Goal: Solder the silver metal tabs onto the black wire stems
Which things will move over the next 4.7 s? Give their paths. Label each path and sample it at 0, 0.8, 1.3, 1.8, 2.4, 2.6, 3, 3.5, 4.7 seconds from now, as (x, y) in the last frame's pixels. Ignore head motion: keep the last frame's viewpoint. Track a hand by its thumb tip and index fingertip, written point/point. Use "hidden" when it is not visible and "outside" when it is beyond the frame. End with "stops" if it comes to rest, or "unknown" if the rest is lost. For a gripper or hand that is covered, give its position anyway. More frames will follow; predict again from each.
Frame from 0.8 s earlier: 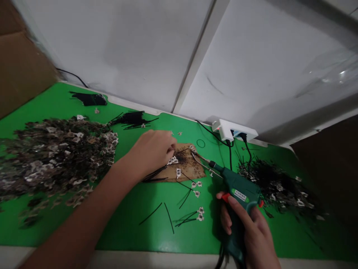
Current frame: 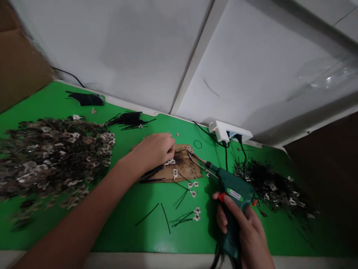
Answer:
green soldering gun: (234, 194) (234, 194) (233, 193) (234, 192) (233, 192) (233, 193) (235, 194) (245, 199) (250, 202)
left hand: (169, 149)/(168, 153) (169, 145)/(168, 148) (179, 150)/(179, 155) (182, 150)/(180, 155) (183, 151)/(182, 156) (183, 151)/(181, 156) (182, 151)/(181, 156) (183, 151)/(183, 155) (187, 164)/(185, 168)
right hand: (223, 194)/(214, 196) (223, 193)/(215, 196) (223, 193)/(215, 194) (224, 193)/(215, 194) (225, 194)/(214, 191) (225, 194)/(214, 192) (225, 195)/(216, 193) (231, 198)/(222, 193) (237, 200)/(227, 196)

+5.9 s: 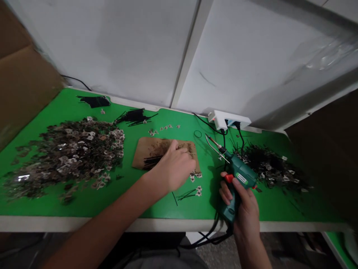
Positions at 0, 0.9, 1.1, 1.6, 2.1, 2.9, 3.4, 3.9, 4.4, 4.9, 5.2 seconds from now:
green soldering gun: (240, 178) (240, 177) (240, 178) (240, 178) (243, 181) (244, 179) (246, 179) (244, 178) (254, 182) stops
left hand: (186, 169)/(184, 173) (191, 185)/(187, 187) (190, 177)/(184, 180) (154, 192)/(155, 195) (172, 188)/(173, 185) (164, 182)/(169, 182) (161, 184)/(162, 189) (153, 184)/(158, 184) (193, 143)/(197, 145) (192, 149)/(194, 146) (194, 146)/(193, 147)
right hand: (230, 177)/(225, 175) (231, 177)/(227, 175) (230, 177)/(227, 175) (233, 179)/(229, 175) (235, 181)/(229, 177) (237, 178)/(230, 176) (238, 178)/(232, 175) (236, 178)/(231, 175) (245, 179)/(237, 175) stops

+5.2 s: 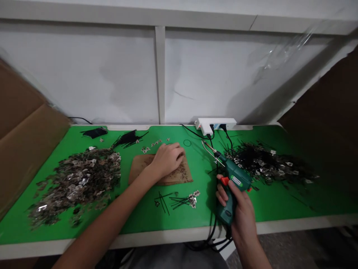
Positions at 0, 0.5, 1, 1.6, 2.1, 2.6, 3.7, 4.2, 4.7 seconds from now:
silver metal tab: hidden hidden (170, 167) (178, 160) (180, 159) stops
left hand: (182, 155)/(182, 157) (167, 165)/(167, 165) (169, 166)/(169, 167) (178, 162)/(178, 164) (184, 159)/(183, 159) (169, 164)/(169, 159) (182, 164)/(183, 166) stops

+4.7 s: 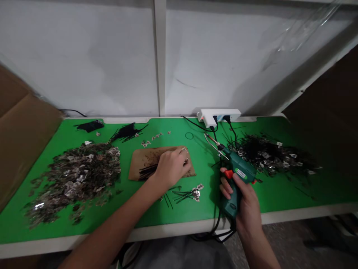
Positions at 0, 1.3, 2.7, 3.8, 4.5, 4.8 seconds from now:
left hand: (185, 159)/(185, 160) (184, 163)/(186, 166) (189, 157)/(187, 157) (166, 161)/(168, 163) (190, 162)/(190, 162) (190, 161)/(193, 161)
right hand: (231, 173)/(227, 170) (232, 173)/(227, 170) (232, 173)/(228, 170) (236, 174)/(229, 170) stops

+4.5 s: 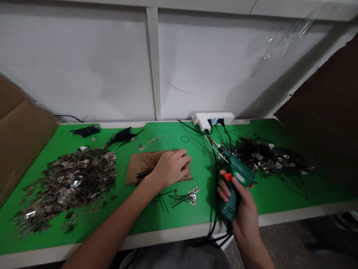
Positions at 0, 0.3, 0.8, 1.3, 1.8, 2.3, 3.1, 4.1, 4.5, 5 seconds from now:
green soldering gun: (238, 176) (237, 176) (227, 170) (234, 181) (240, 185) (244, 186) (259, 196) (259, 198) stops
left hand: (185, 164)/(186, 165) (185, 164)/(188, 164) (223, 209)/(216, 192) (227, 217)/(215, 204) (227, 223)/(214, 208) (229, 228)/(214, 209) (230, 235)/(217, 208) (229, 234)/(217, 207) (231, 236)/(219, 205) (231, 235)/(215, 207)
right hand: (230, 176)/(225, 173) (230, 176)/(224, 172) (224, 172)/(215, 166) (239, 142)/(234, 144) (218, 144)/(221, 142) (220, 129)/(218, 130) (187, 171)/(187, 172) (185, 173)/(184, 174) (179, 180)/(175, 180) (187, 172)/(183, 172)

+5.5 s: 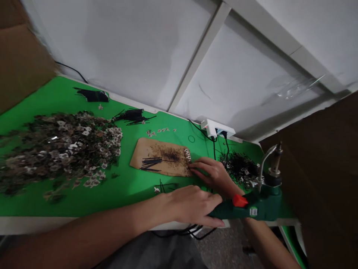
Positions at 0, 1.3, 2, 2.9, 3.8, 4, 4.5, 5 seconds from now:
green soldering gun: (256, 206) (269, 198) (245, 194) (251, 195) stops
left hand: (226, 230)/(211, 207) (235, 232)/(224, 208) (157, 193)/(156, 197) (194, 175)/(190, 171) (199, 187)/(195, 188) (199, 187)/(196, 189) (201, 186)/(199, 188) (195, 219)/(192, 192)

